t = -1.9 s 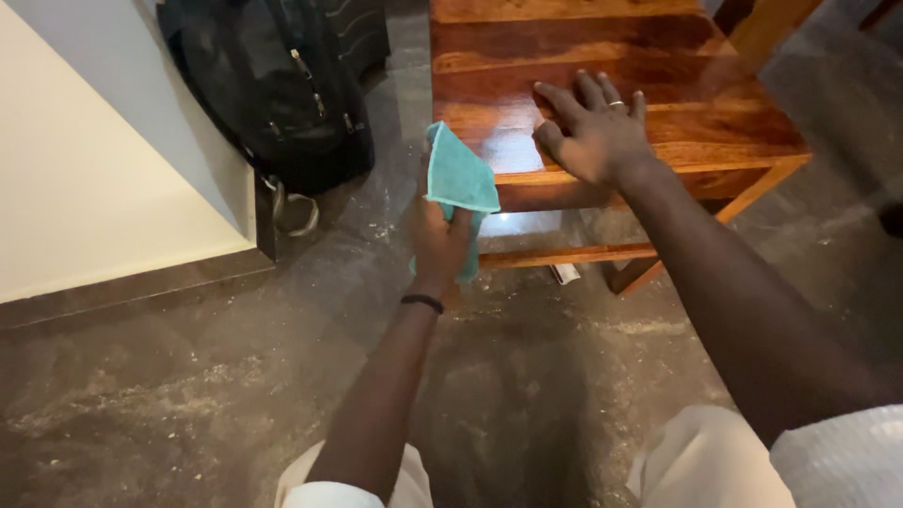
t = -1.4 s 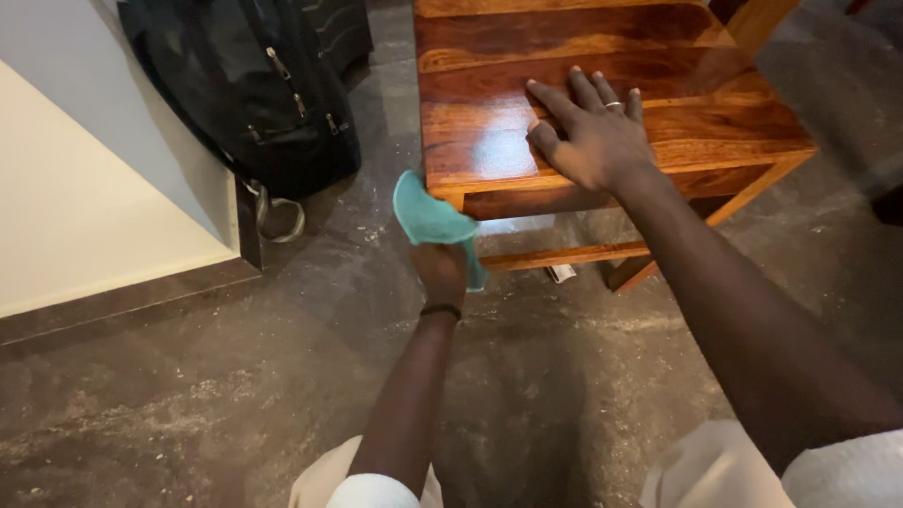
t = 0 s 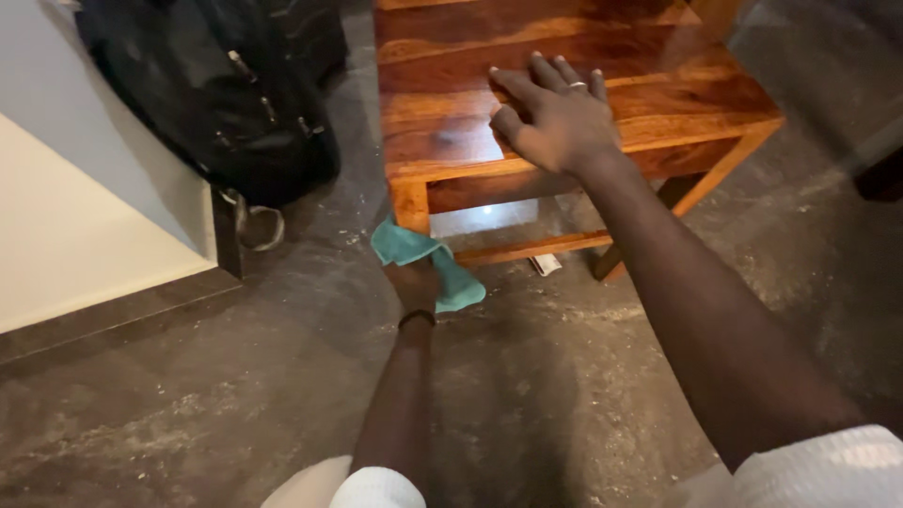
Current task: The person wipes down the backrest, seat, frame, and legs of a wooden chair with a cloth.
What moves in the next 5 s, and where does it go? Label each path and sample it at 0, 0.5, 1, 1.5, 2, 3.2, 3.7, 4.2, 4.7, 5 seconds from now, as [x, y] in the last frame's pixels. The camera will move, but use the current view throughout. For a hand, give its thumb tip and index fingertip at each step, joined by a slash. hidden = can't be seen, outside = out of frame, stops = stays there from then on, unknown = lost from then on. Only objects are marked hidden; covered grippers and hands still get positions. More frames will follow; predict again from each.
teal cleaning cloth: [420, 251] [437, 253] [436, 255] [436, 285] [428, 293] [433, 307] [442, 289] [436, 251] [440, 258] [421, 276]
left hand: [420, 235]/[411, 233] [413, 213]/[417, 219] [417, 240]/[416, 237] [422, 275]/[421, 273] [418, 272]/[417, 271] [407, 274]/[404, 267] [390, 248]/[401, 244] [411, 235]/[401, 219] [408, 226]/[401, 216] [394, 211]/[395, 201]

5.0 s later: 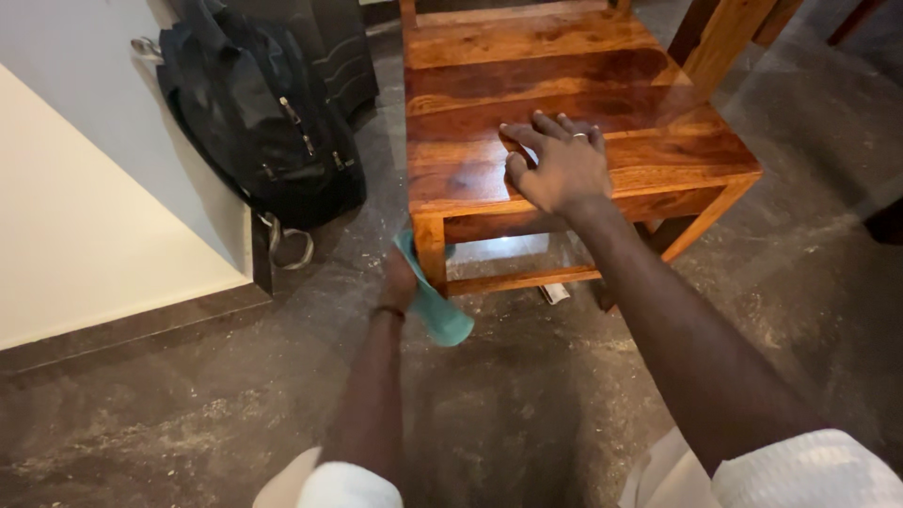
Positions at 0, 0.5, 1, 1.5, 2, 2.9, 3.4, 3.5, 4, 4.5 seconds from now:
teal cleaning cloth: [433, 303] [425, 296] [422, 300] [480, 282] [480, 297] [432, 296] [456, 268] [459, 265] [457, 267] [456, 276]
left hand: [411, 241]/[412, 232] [413, 235]/[417, 224] [429, 294]/[417, 281] [464, 287]/[459, 261] [456, 274]/[452, 263] [418, 258]/[408, 231] [418, 262]/[415, 245] [422, 260]/[417, 243] [426, 260]/[422, 239] [416, 255]/[397, 231]
right hand: [515, 160]/[507, 125] [516, 163]/[509, 127] [511, 162]/[505, 126] [513, 159]/[509, 122] [511, 215]/[531, 170] [456, 265]/[451, 240] [411, 304]/[436, 272] [441, 285]/[447, 274] [446, 286]/[446, 277] [468, 308]/[459, 291]

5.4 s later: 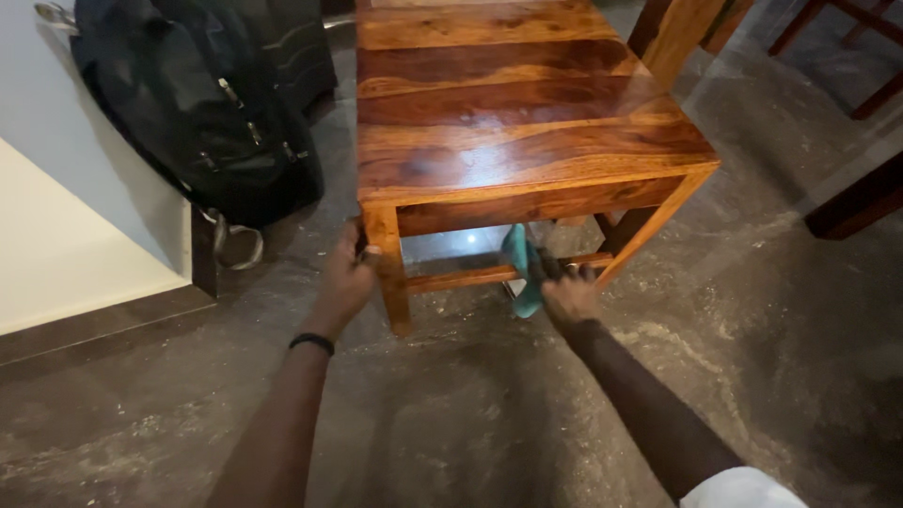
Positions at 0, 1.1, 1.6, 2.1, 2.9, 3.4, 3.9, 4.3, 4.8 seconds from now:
teal cleaning cloth: [523, 268] [575, 293] [521, 285] [503, 284] [596, 286] [643, 334] [802, 183] [728, 155] [536, 181]
wooden chair: [508, 96] [508, 96] [508, 96] [519, 95] [532, 120] [598, 152] [579, 145] [608, 157] [634, 183]
left hand: [374, 247]/[374, 225] [385, 255]/[380, 233] [385, 249]/[381, 230] [384, 243]/[379, 207] [369, 160]/[396, 159] [377, 153]/[356, 137] [401, 183]/[422, 187] [447, 159]/[471, 169] [454, 145]/[476, 166]
right hand: [555, 290]/[530, 250] [559, 265]/[558, 263] [453, 286]/[448, 276] [437, 290]/[429, 270] [560, 340]/[549, 333] [669, 320]/[653, 311] [814, 205]/[800, 198] [751, 164]/[750, 139] [562, 200]/[547, 159]

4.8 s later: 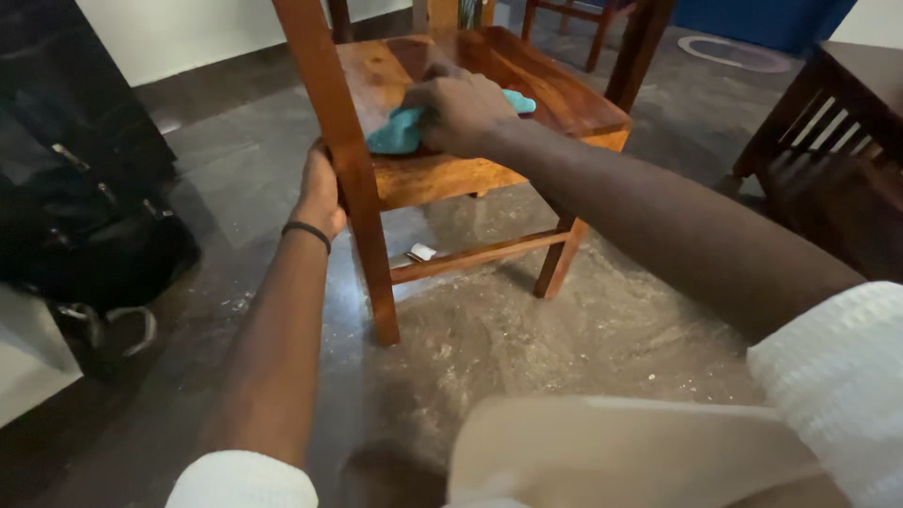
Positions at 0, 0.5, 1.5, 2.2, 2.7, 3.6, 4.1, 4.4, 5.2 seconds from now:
teal cleaning cloth: [409, 127] [432, 126] [347, 65] outside outside [291, 28] [328, 110] [349, 122] [356, 227]
left hand: [332, 132]/[358, 144] [331, 107]/[364, 115] [299, 23]/[291, 11] outside [339, 2]/outside [212, 49]/[317, 35] [266, 29]/[323, 41] [324, 39]/[324, 27] [320, 64]/[305, 31]
right hand: [434, 134]/[410, 108] [433, 144]/[411, 116] outside outside outside [311, 78]/outside [339, 153]/[333, 94] [343, 163]/[334, 107] [387, 253]/[360, 220]

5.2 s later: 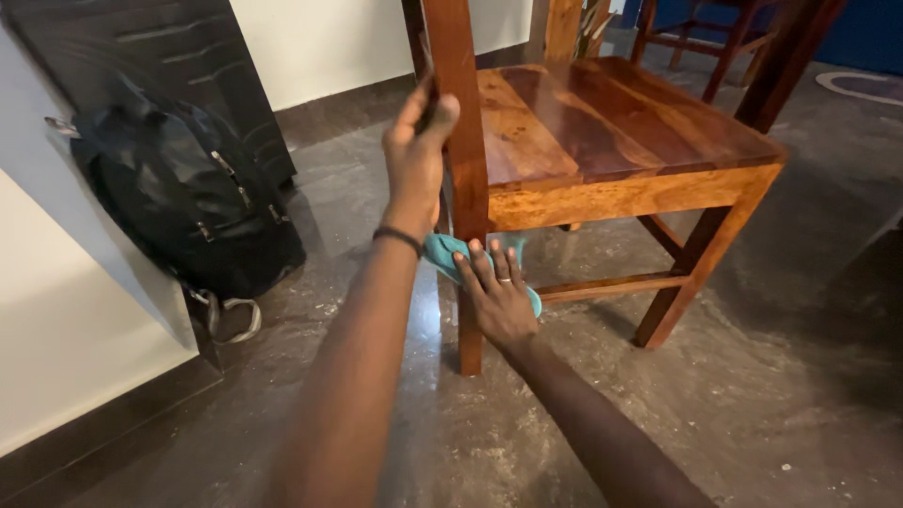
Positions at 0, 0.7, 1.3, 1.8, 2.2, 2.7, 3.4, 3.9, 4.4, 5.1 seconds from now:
teal cleaning cloth: [454, 260] [507, 303] [491, 343] [489, 362] [484, 294] [462, 290] [448, 327] [487, 343] [533, 322] [633, 301]
wooden chair: [593, 130] [593, 130] [593, 130] [593, 130] [593, 130] [593, 130] [593, 130] [583, 133] [573, 132] [571, 134]
left hand: [453, 107]/[439, 79] [453, 315]/[461, 322] [456, 356]/[459, 359] [455, 363]/[456, 377] [439, 225]/[438, 209] [456, 209]/[443, 178] [451, 212]/[435, 178] [453, 210]/[432, 182] [449, 215]/[431, 183] [447, 215]/[432, 184]
right hand: [480, 288]/[460, 253] [483, 346]/[464, 315] [461, 391]/[465, 354] [484, 395]/[467, 365] [521, 273]/[533, 244] [480, 253]/[485, 230] [469, 284]/[469, 256] [495, 311]/[480, 277] [552, 311]/[527, 275] [667, 300]/[632, 262]

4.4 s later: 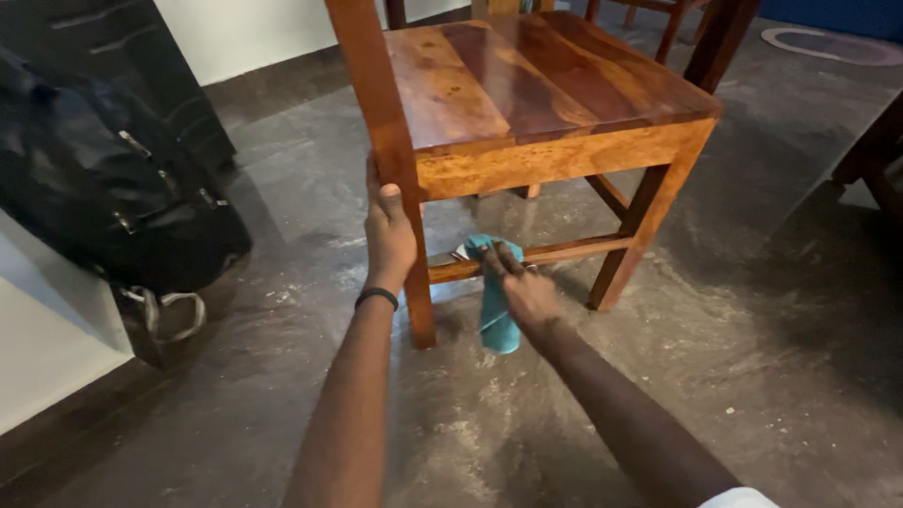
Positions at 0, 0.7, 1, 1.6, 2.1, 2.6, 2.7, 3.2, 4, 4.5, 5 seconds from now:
teal cleaning cloth: [495, 296] [595, 268] [587, 268] [491, 291] [454, 308] [437, 302] [438, 304] [490, 288] [584, 267] [586, 276] [564, 303]
left hand: [392, 188]/[373, 154] [389, 188]/[373, 155] [386, 192]/[370, 156] [384, 191]/[368, 173] [384, 196]/[375, 178] [383, 192]/[374, 177] [382, 191]/[375, 176] [379, 190]/[371, 172] [387, 188]/[376, 169] [364, 185]/[358, 167] [344, 214]/[320, 207]
right hand: [514, 284]/[487, 248] [628, 264]/[593, 228] [602, 250]/[590, 227] [501, 269]/[486, 250] [459, 281]/[444, 259] [430, 289]/[448, 268] [434, 287]/[448, 266] [501, 277]/[484, 252] [601, 260]/[586, 231] [601, 270]/[586, 244] [587, 300]/[567, 259]

